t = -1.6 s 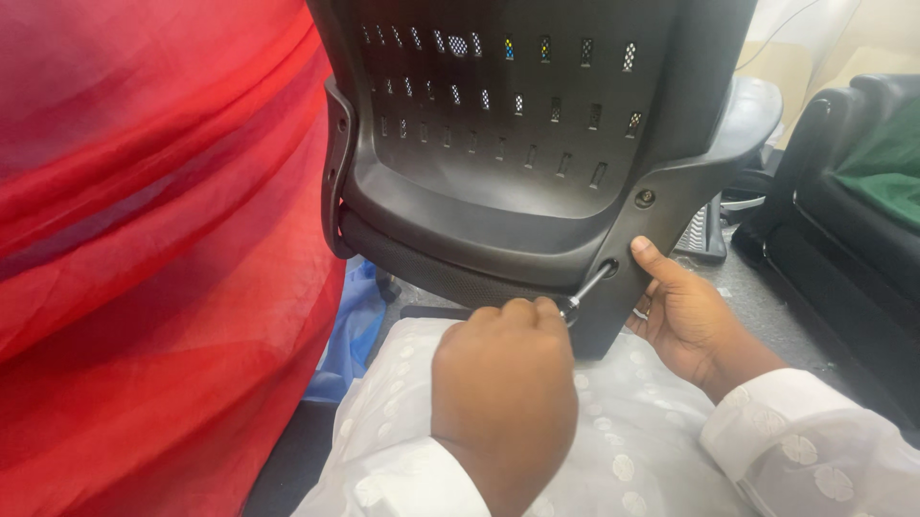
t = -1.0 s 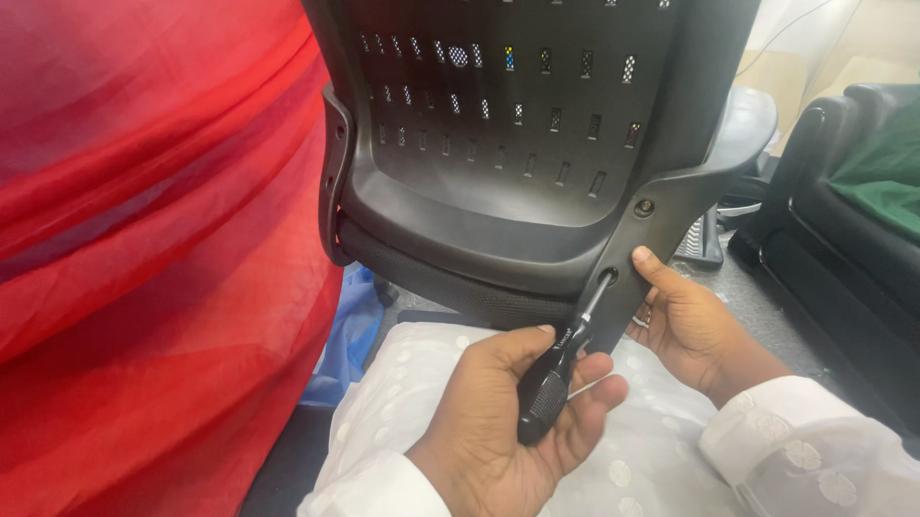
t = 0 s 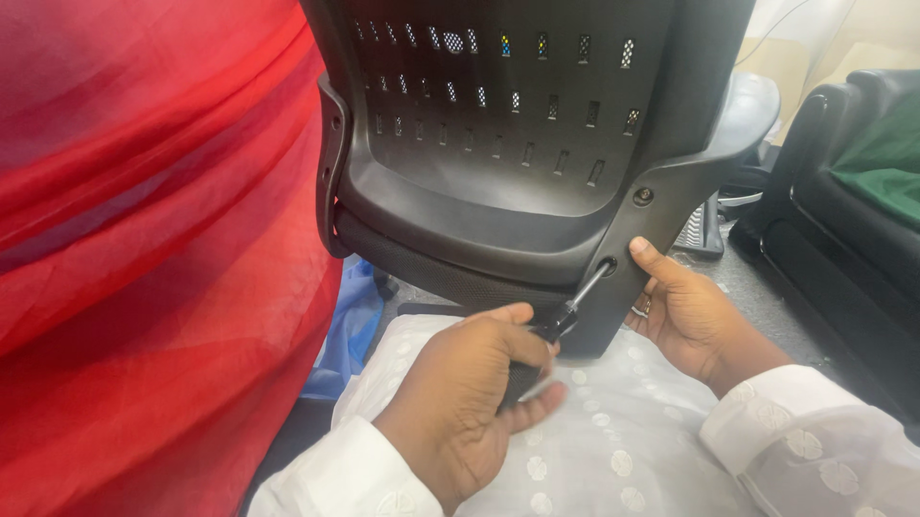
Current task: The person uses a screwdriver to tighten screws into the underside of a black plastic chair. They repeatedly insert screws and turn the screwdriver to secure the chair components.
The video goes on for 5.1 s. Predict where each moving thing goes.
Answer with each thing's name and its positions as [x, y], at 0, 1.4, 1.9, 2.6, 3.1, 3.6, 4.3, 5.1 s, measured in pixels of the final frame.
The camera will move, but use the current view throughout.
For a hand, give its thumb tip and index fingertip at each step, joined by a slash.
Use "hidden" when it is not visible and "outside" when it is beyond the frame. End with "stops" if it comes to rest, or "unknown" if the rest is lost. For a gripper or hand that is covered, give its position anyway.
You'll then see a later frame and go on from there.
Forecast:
black-handled screwdriver: [555, 327] [558, 313] [583, 298] [565, 325] [567, 323] [548, 328] [566, 316] [562, 323]
left hand: [543, 335]/[543, 313] [548, 341]/[553, 320] [569, 390]/[568, 348] [557, 342]/[554, 358] [555, 388]/[551, 355] [529, 326]/[538, 346] [558, 389]/[551, 331] [546, 369]/[535, 339]

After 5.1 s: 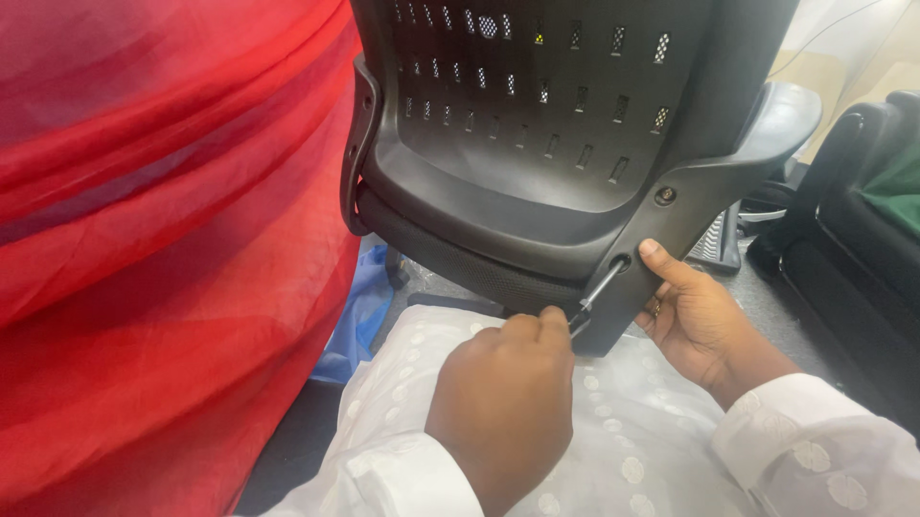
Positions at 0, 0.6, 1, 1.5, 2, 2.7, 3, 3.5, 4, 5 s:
black-handled screwdriver: [578, 320] [577, 319] [575, 314] [585, 313] [576, 322] [592, 295] [591, 302] [576, 316] [586, 304] [573, 313]
left hand: [559, 365]/[549, 335] [567, 322]/[572, 323] [568, 341]/[565, 350] [561, 381]/[553, 327] [561, 325]/[574, 342] [572, 352]/[567, 296] [584, 360]/[573, 344] [571, 307]/[588, 317] [558, 357]/[560, 317] [581, 338]/[575, 322]
right hand: [646, 244]/[628, 255] [656, 241]/[632, 255] [670, 227]/[629, 249] [674, 224]/[628, 247] [670, 220]/[631, 241] [667, 218]/[631, 233] [667, 221]/[629, 241] [668, 223]/[629, 244] [666, 222]/[630, 237] [668, 225]/[625, 245]

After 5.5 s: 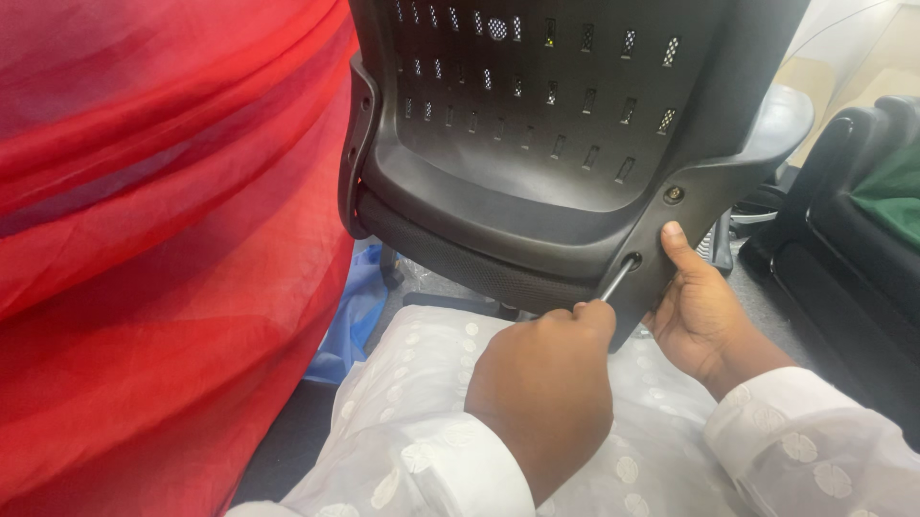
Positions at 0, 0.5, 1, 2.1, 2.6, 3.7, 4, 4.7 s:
black-handled screwdriver: [602, 297] [604, 323] [595, 323] [587, 315] [513, 313] [635, 344] [623, 337] [612, 321]
black plastic office chair: [553, 149] [551, 149] [555, 149] [552, 150] [586, 151] [590, 159] [579, 156] [574, 154]
left hand: [582, 361]/[584, 349] [598, 374]/[599, 329] [599, 344]/[599, 352] [566, 365]/[558, 360] [513, 348]/[514, 330] [523, 196]/[505, 206] [507, 196]/[491, 197] [523, 207]/[472, 211]
right hand: [672, 225]/[634, 239] [669, 230]/[637, 245] [670, 229]/[634, 241] [666, 247]/[664, 249] [769, 243]/[791, 234] [678, 415]/[678, 368] [658, 380]/[657, 345] [636, 334]/[631, 352]

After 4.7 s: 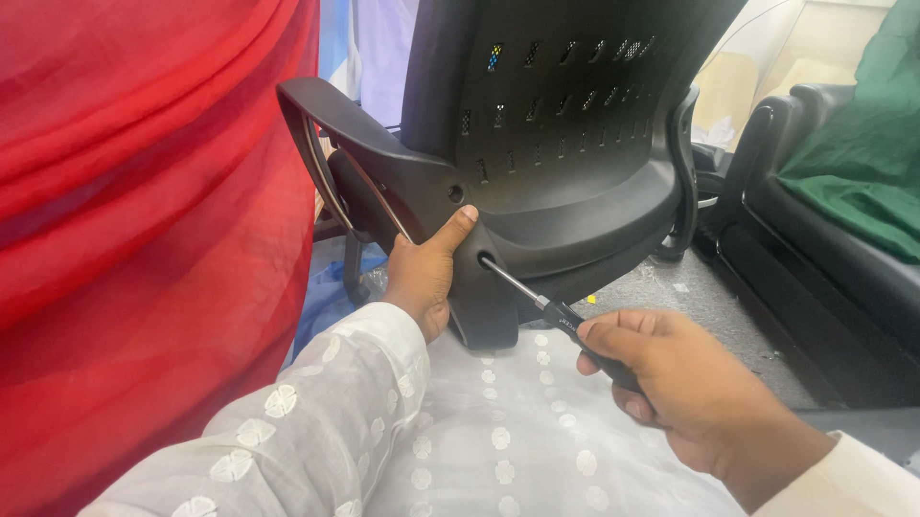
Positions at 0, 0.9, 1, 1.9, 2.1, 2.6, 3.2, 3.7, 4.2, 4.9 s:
black-handled screwdriver: [565, 319] [563, 310] [567, 312] [531, 256] [530, 254] [532, 244] [540, 242] [539, 235] [544, 250] [542, 248]
left hand: [471, 214]/[425, 221] [467, 214]/[419, 230] [468, 214]/[424, 226] [441, 184]/[425, 184] [441, 187]/[425, 186] [448, 192]/[423, 192] stops
right hand: [588, 330]/[586, 347] [583, 326]/[578, 332] [586, 315]/[580, 329] [545, 297]/[549, 268] [539, 290]/[542, 269] [551, 267]/[555, 251] [555, 258]/[555, 258] [555, 244]/[554, 253] [556, 236]/[556, 250] [550, 241]/[546, 253]

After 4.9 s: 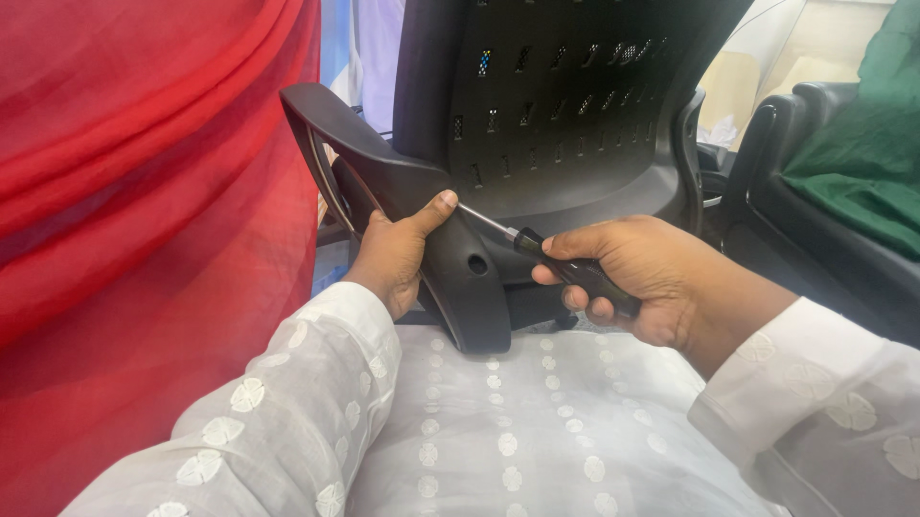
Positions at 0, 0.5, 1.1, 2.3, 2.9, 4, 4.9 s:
black-handled screwdriver: [543, 251] [560, 302] [651, 338] [596, 294] [596, 302] [561, 282] [588, 262]
black plastic office chair: [512, 159] [520, 161] [520, 160] [505, 158] [502, 158] [492, 164] [492, 165]
left hand: [449, 198]/[419, 196] [458, 209]/[422, 226] [497, 274]/[385, 247] [603, 345]/[616, 359] [595, 334]/[600, 367] [549, 300]/[561, 338] [599, 311]/[583, 300]
right hand: [551, 244]/[548, 257] [574, 295]/[567, 306] [681, 339]/[657, 354] [695, 271]/[659, 277] [689, 136]/[652, 148] [670, 158]/[634, 171] [662, 158]/[628, 176]

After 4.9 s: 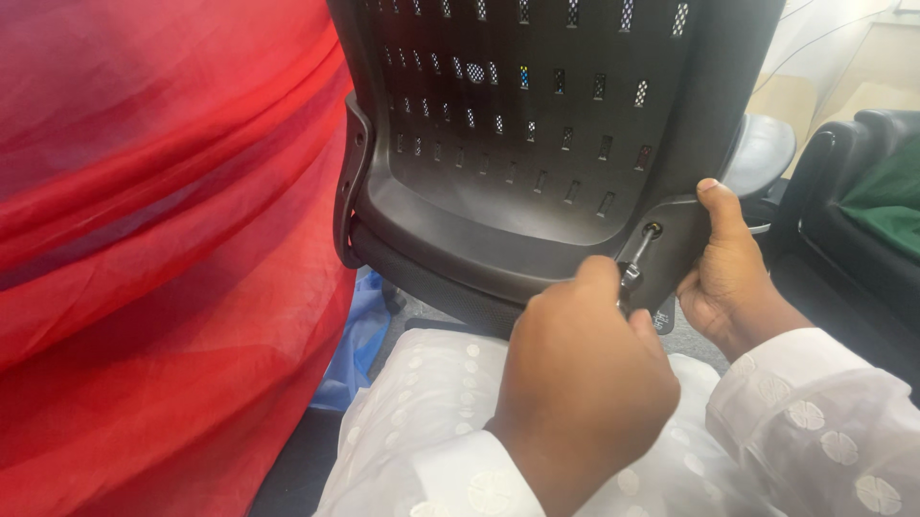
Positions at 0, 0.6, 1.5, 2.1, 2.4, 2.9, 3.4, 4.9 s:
black-handled screwdriver: [628, 281] [615, 278] [620, 272] [606, 280] [604, 283] [607, 274] [593, 263] [597, 281]
left hand: [637, 330]/[620, 318] [629, 307]/[624, 282] [625, 339]/[625, 305] [613, 294]/[570, 248] [587, 279]/[611, 279] [598, 344]/[603, 329] [596, 287]/[582, 248] [578, 283]/[594, 303]
right hand: [706, 181]/[670, 198] [706, 185]/[671, 201] [704, 185]/[673, 201] [704, 187]/[670, 199] [702, 188]/[666, 203] [700, 187]/[668, 202] [706, 185]/[668, 198] [712, 204]/[670, 205]

